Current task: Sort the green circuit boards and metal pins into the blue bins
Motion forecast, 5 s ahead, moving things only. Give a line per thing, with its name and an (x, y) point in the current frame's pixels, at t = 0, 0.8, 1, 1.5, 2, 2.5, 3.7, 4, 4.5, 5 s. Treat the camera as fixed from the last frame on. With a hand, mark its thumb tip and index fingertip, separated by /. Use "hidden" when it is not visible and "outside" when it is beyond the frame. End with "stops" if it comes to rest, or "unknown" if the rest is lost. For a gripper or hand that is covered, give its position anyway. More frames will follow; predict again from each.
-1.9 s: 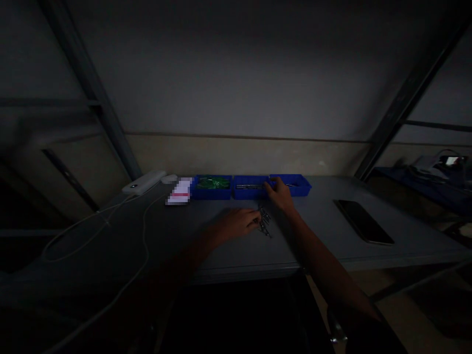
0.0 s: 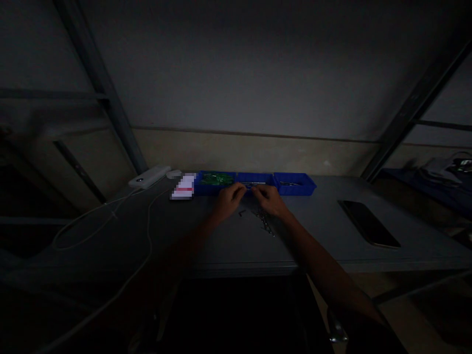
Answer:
left hand: (246, 189)/(246, 194) (255, 211)/(254, 214) (247, 195)/(248, 199) (248, 195)/(248, 194) (251, 199)/(250, 201) (257, 218)/(256, 219) (247, 197)/(249, 192) (254, 210)/(260, 202) (252, 206)/(252, 208) (248, 196)/(248, 196)
right hand: (251, 189)/(256, 200) (269, 179)/(269, 183) (254, 190)/(254, 193) (253, 193)/(254, 200) (257, 187)/(260, 197) (281, 175)/(282, 177) (254, 188)/(254, 196) (288, 171)/(284, 186) (259, 185)/(260, 191) (253, 192)/(254, 199)

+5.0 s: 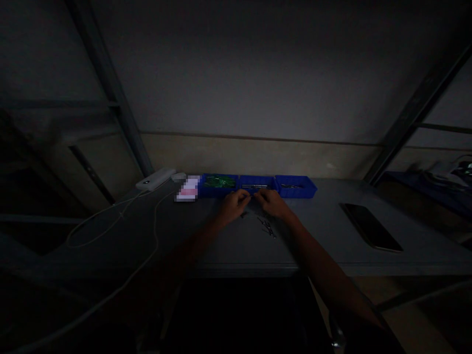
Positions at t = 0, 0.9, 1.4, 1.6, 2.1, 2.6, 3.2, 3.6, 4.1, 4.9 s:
left hand: (249, 198)/(250, 198) (258, 215)/(261, 213) (249, 194)/(252, 197) (250, 193)/(253, 197) (248, 194)/(251, 197) (247, 194)/(249, 202) (252, 204)/(253, 209) (247, 196)/(248, 202) (262, 225)/(261, 223) (255, 207)/(260, 208)
right hand: (255, 195)/(256, 202) (290, 178)/(287, 187) (258, 194)/(257, 195) (260, 197)/(258, 198) (254, 202)/(256, 207) (254, 198)/(256, 205) (263, 191)/(264, 191) (255, 195)/(258, 202) unknown

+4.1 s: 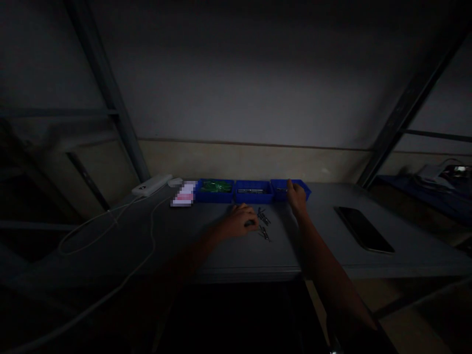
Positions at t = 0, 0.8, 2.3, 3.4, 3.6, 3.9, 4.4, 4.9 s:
left hand: (258, 229)/(257, 227) (250, 211)/(256, 212) (250, 194)/(250, 200) (252, 197)/(253, 201) (252, 196)/(253, 204) (251, 197)/(251, 205) (249, 201)/(253, 203) (255, 207)/(259, 211)

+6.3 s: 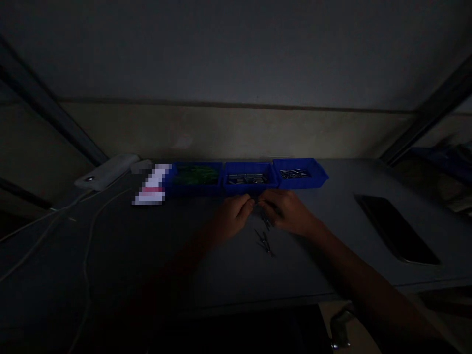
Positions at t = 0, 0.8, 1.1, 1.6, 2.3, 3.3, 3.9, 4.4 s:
metal pin: hidden hidden (258, 216) (255, 197) (284, 176) hidden hidden hidden
metal pin: hidden (275, 218) (275, 218) (275, 218) hidden (256, 195) hidden hidden
metal pin: hidden hidden hidden hidden hidden hidden (257, 235) (251, 200)
left hand: (253, 202)/(250, 214) (259, 222)/(263, 220) (254, 209)/(254, 214) (250, 201)/(254, 197) (239, 204)/(248, 202) (249, 197)/(251, 198) (258, 238)/(260, 239) (245, 196)/(250, 198)
right hand: (261, 204)/(258, 208) (304, 161)/(299, 168) (267, 186)/(273, 196) (261, 196)/(264, 206) (283, 175)/(284, 187) (259, 195)/(260, 202) (295, 168)/(298, 168) (256, 206)/(255, 207)

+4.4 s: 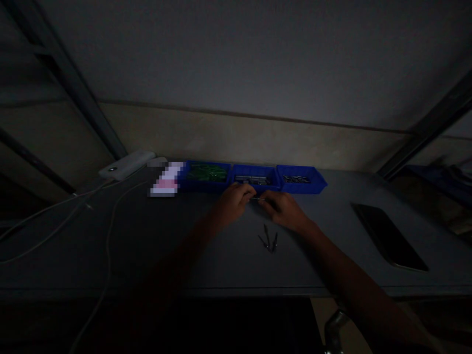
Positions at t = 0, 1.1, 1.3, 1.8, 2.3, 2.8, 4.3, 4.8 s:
metal pin: (266, 234) (260, 236) (254, 202) (258, 194) (280, 181) hidden hidden hidden
metal pin: (264, 244) (264, 244) (264, 244) (264, 244) (264, 244) (263, 239) (260, 197) hidden
left hand: (251, 194)/(255, 196) (253, 231)/(253, 234) (249, 201)/(250, 205) (252, 196)/(255, 193) (259, 216)/(263, 217) (265, 239)/(263, 242) (258, 199)/(259, 205) (274, 233)/(272, 237)
right hand: (260, 203)/(259, 205) (294, 174)/(297, 190) (262, 195)/(266, 202) (262, 195)/(262, 205) (282, 180)/(283, 193) (301, 174)/(297, 178) (262, 195)/(272, 208) (299, 172)/(300, 181)

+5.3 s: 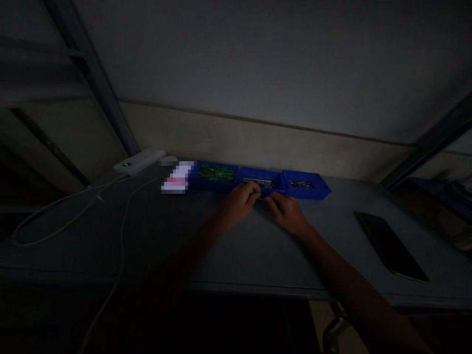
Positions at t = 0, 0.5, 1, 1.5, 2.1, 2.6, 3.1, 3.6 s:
blue bin of metal sleeves: (260, 181) (260, 181) (260, 181) (260, 181) (260, 181) (260, 181) (258, 185) (260, 195)
short metal sleeve: hidden hidden (243, 212) (251, 208) (257, 200) hidden hidden hidden
left hand: (258, 195)/(260, 194) (258, 196)/(257, 202) (244, 218)/(245, 215) (253, 202)/(257, 198) (252, 196)/(252, 209) (254, 204)/(256, 211) (254, 208)/(257, 213) (243, 185)/(247, 185)
right hand: (266, 200)/(265, 206) (269, 196)/(276, 209) (291, 182)/(294, 195) (254, 211)/(252, 208) (261, 200)/(261, 208) (262, 186)/(265, 183) (271, 198)/(274, 192) (276, 210)/(279, 212)

